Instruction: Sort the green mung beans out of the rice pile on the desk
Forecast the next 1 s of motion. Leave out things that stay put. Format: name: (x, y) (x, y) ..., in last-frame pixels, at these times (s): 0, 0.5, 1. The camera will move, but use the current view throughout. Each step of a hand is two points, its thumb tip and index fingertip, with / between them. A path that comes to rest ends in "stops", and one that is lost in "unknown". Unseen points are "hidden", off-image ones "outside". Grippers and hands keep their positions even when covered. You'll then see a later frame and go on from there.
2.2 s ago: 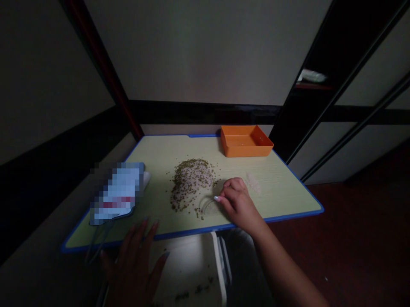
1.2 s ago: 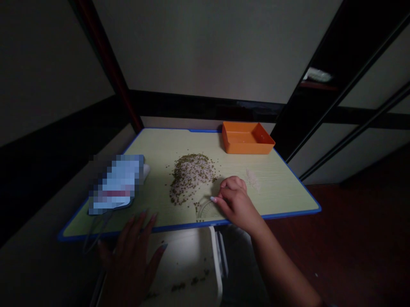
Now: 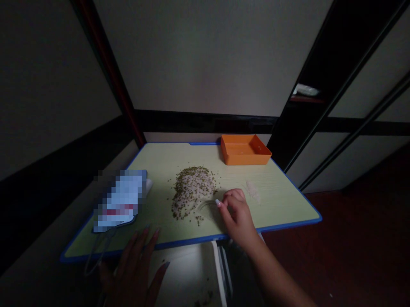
clear plastic protractor: (209, 209) (216, 219) (211, 221)
right hand: (220, 203)/(224, 215) (229, 211)/(234, 226) (221, 215)/(227, 228)

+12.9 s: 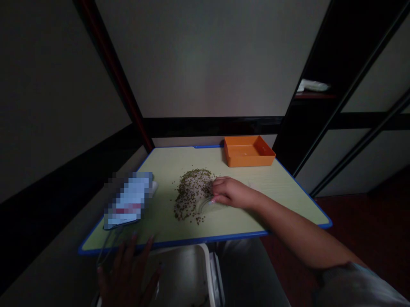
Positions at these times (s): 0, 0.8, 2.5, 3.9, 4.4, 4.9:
clear plastic protractor: (209, 206) (215, 206) (216, 198) (219, 204) (218, 208) (218, 208)
left hand: (152, 267)/(150, 240) (152, 266)/(149, 242) (149, 267)/(149, 241) (153, 264)/(150, 241) (159, 260)/(152, 237) (166, 255)/(155, 232)
right hand: (206, 203)/(220, 202) (213, 202)/(226, 200) (213, 193)/(223, 195) (215, 199)/(229, 199) (214, 203)/(227, 202) (214, 205)/(227, 204)

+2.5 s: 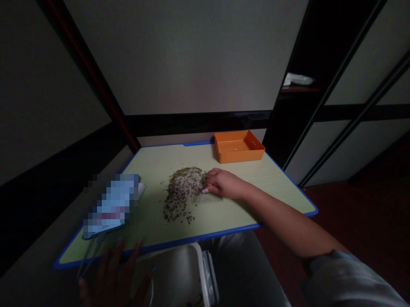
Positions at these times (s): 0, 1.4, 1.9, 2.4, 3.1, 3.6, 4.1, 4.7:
clear plastic protractor: (207, 196) (210, 202) (209, 205) (209, 206) (210, 210) (209, 212) (209, 211) (207, 209)
left hand: (140, 272)/(138, 246) (143, 270)/(139, 246) (150, 264)/(141, 242) (157, 259)/(144, 235) (155, 258)/(144, 235) (144, 266)/(142, 236) stops
right hand: (204, 191)/(214, 192) (207, 197)/(220, 196) (205, 201)/(218, 198) (206, 202)/(218, 201) (207, 205)/(219, 202) stops

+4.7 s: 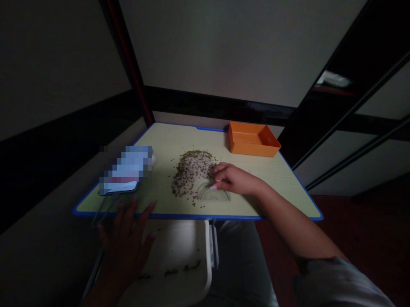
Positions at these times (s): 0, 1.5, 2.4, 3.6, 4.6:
right hand: (211, 189)/(224, 189) (205, 190)/(220, 191) (205, 191)/(220, 192) stops

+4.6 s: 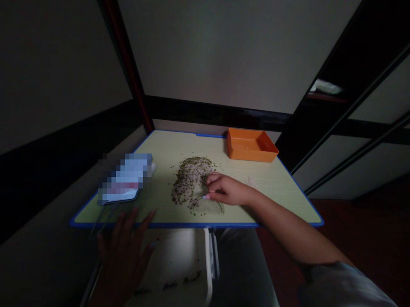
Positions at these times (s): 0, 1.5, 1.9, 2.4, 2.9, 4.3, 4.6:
clear plastic protractor: (208, 204) (208, 203) (205, 207) (202, 207) (219, 208) (210, 205) (205, 209)
right hand: (203, 200)/(220, 199) (204, 199)/(220, 199) (201, 202)/(217, 201) (197, 202)/(215, 201) (215, 206)/(227, 204) (207, 200)/(222, 199) (203, 203)/(218, 200)

